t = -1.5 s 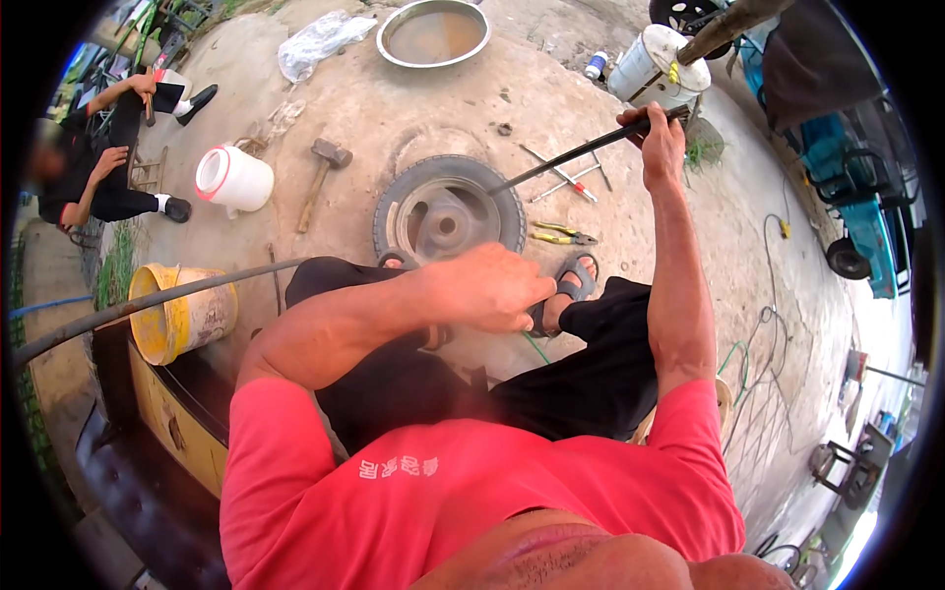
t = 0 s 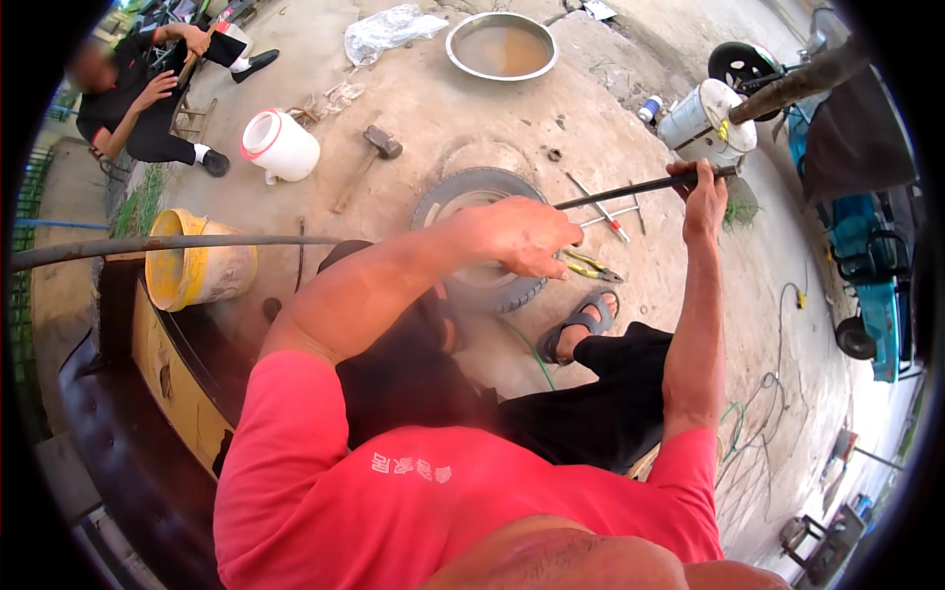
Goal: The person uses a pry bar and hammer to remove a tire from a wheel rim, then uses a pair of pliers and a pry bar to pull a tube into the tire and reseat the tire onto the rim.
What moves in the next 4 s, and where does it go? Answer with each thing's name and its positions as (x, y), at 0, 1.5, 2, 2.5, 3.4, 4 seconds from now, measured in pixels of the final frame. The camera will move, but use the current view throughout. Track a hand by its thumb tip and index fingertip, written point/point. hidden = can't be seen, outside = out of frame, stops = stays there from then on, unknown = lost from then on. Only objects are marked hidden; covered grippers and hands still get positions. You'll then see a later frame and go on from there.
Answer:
left hand: (556, 272)/(558, 246) (549, 285)/(547, 260) (547, 283)/(544, 258) (548, 285)/(545, 260) (524, 290)/(525, 268) (507, 295)/(504, 267)

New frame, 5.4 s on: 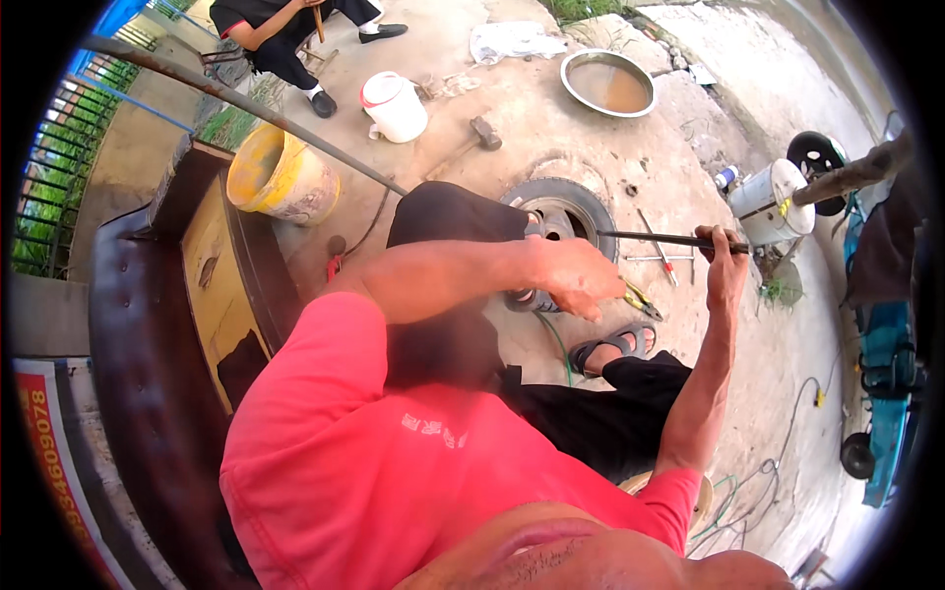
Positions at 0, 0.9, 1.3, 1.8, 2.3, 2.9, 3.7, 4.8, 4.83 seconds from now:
long black metal pry bar: (672, 239) (712, 247) (674, 240) hidden hidden (673, 243) (678, 245) (679, 267) (675, 268)
left hand: (586, 319)/(593, 294) (687, 299)/(722, 260) (700, 222)/(719, 188) (737, 281)/(777, 259) (739, 295)/(767, 279) (684, 251)/(694, 231) (669, 238)/(680, 216) (628, 181)/(631, 161) (633, 185)/(635, 164)
right hand: (720, 230)/(706, 232) (732, 242)/(718, 243) (728, 239)/(714, 242) (742, 245)/(743, 238) (744, 249)/(739, 245) (737, 241)/(722, 241) (737, 243)/(723, 244) (715, 259)/(705, 268) (712, 265)/(703, 271)

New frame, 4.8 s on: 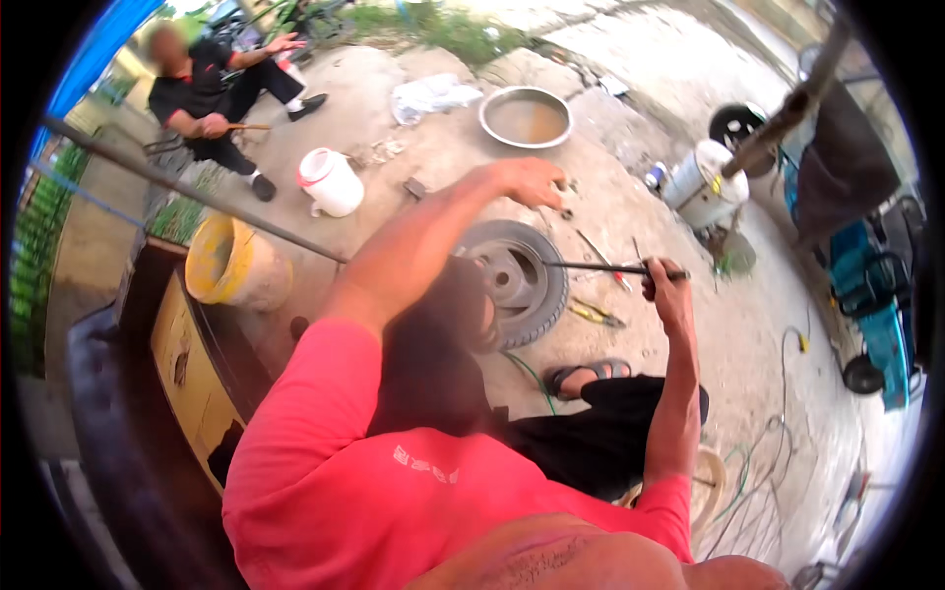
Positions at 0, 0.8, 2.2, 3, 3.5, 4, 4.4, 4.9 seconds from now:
long black metal pry bar: (614, 268) (583, 338) (599, 304) (612, 257) (611, 245) (617, 233) (608, 233) (608, 243)
left hand: (553, 206)/(552, 185) (577, 224)/(578, 196) (535, 222)/(533, 210) (536, 249)/(537, 229) stops
right hand: (648, 255)/(642, 263) (581, 323)/(575, 339) (639, 333)/(642, 343) (667, 250)/(681, 259) (653, 229)/(666, 236) (634, 231)/(653, 236) (641, 226)/(661, 232) (654, 225)/(674, 226)

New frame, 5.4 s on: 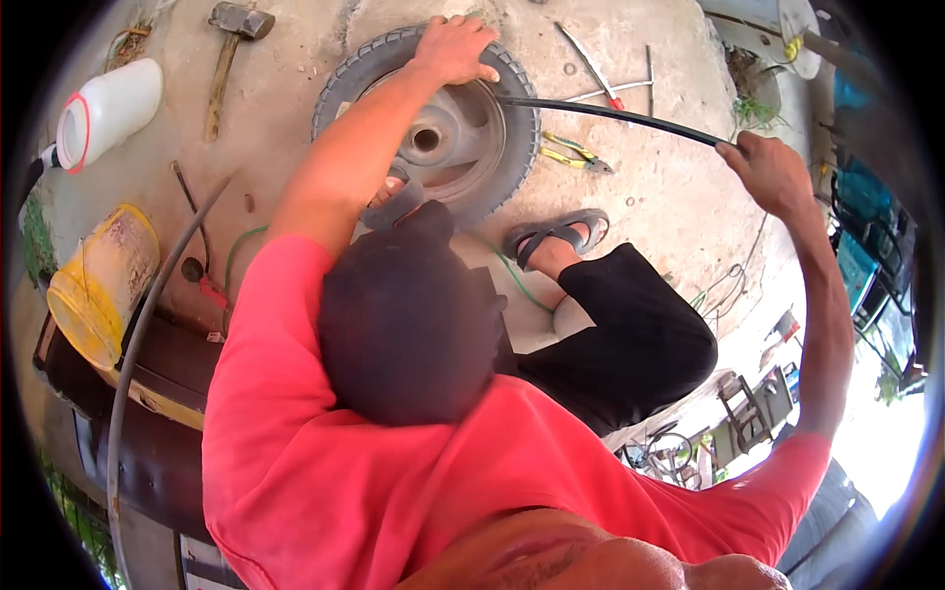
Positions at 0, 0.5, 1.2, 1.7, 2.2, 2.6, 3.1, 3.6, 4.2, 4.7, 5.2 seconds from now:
long black metal pry bar: (628, 117) (668, 144) (686, 144) (687, 129) (709, 180) (732, 178) (691, 211) (698, 84) (778, 255) (557, 234) (529, 202)
left hand: (492, 74)/(495, 34) (493, 73)/(497, 33) (367, 158)/(354, 135) (224, 307)/(226, 287) (275, 364)/(266, 302) (524, 140)/(477, 117) (658, 152)/(657, 171) (637, 182)/(618, 191) (672, 220)/(644, 237) (501, 136)/(537, 170) (483, 103)/(517, 136)
right hand: (724, 146)/(750, 163) (719, 167)/(745, 187) (778, 200)/(783, 207) (773, 170)/(766, 178) (743, 227)/(742, 243) (749, 220)/(762, 231) (744, 232)/(753, 252) (762, 112)/(769, 121) (781, 372)/(763, 389) (619, 385)/(594, 421) (602, 305)/(570, 357)

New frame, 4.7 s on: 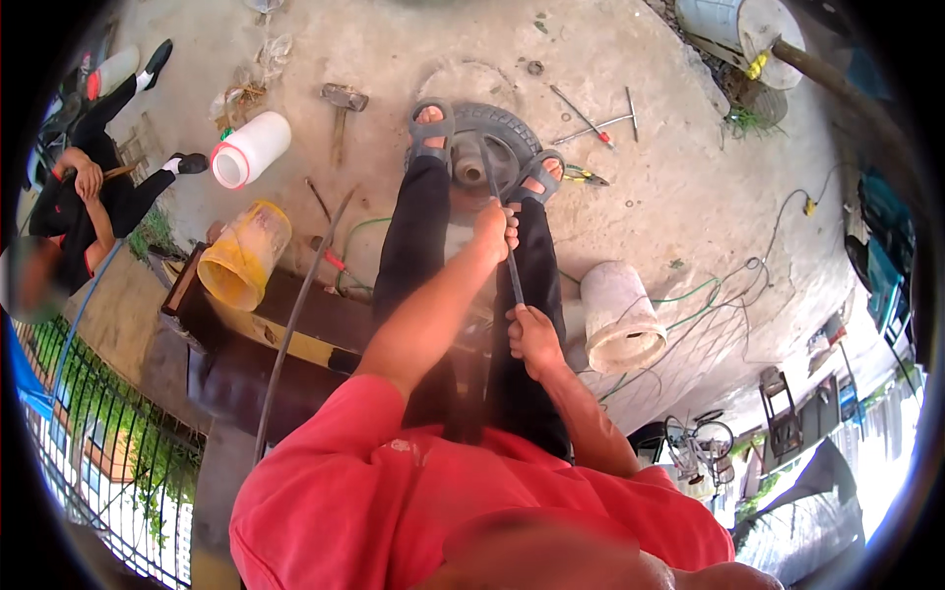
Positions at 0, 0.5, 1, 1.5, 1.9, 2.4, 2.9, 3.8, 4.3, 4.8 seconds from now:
long black metal pry bar: (506, 243) (495, 231) (495, 229) (455, 242) (446, 229) (461, 246) (468, 223) (454, 263) (445, 252) (458, 298)
left hand: (493, 195)/(510, 210) (487, 175)/(501, 193) (481, 181)/(495, 196) (438, 198)/(449, 207) (434, 185)/(447, 199) (446, 190)/(458, 203) (456, 168)/(469, 183) (438, 216)/(451, 225) (432, 206)/(446, 216) (452, 246)/(462, 260)
right hand: (521, 304)/(511, 317) (509, 272)/(492, 288) (514, 273)/(498, 288) (473, 276)/(463, 293) (461, 268)/(448, 285) (470, 286)/(456, 301) (475, 261)/(458, 274) (469, 305)/(458, 312) (454, 283)/(456, 295) (459, 341)/(454, 348)

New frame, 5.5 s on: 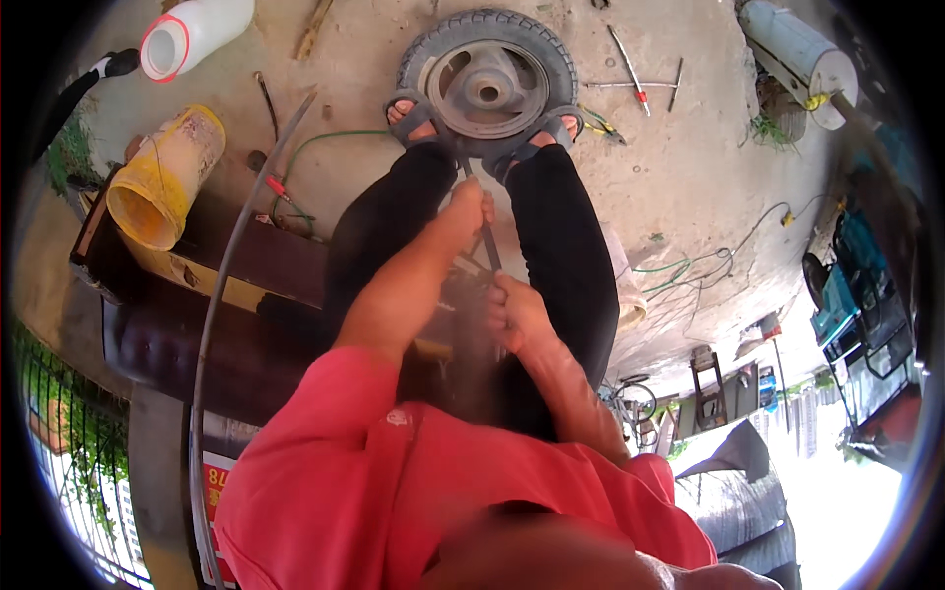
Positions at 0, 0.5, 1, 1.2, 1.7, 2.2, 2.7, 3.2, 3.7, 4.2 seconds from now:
long black metal pry bar: (487, 236) (494, 259) (652, 175) (680, 135) (675, 114) (673, 116) (684, 127) (698, 123) (678, 139) (689, 129)
left hand: (473, 179)/(486, 196) (479, 191)/(493, 206) (479, 170)/(482, 181) (450, 158)/(453, 167) (346, 138)/(378, 135) (444, 188)/(465, 189) (511, 211)/(517, 213) (484, 185)/(479, 186) (432, 78)/(406, 70) (431, 81)/(414, 73)
right hand: (498, 277)/(483, 280) (517, 322)/(500, 323) (676, 262)/(679, 248) (709, 199)/(709, 193) (713, 155)/(717, 147) (701, 148)/(702, 136) (702, 154)/(701, 141) (721, 145)/(723, 144) (702, 178)/(717, 182) (722, 157)/(732, 167)

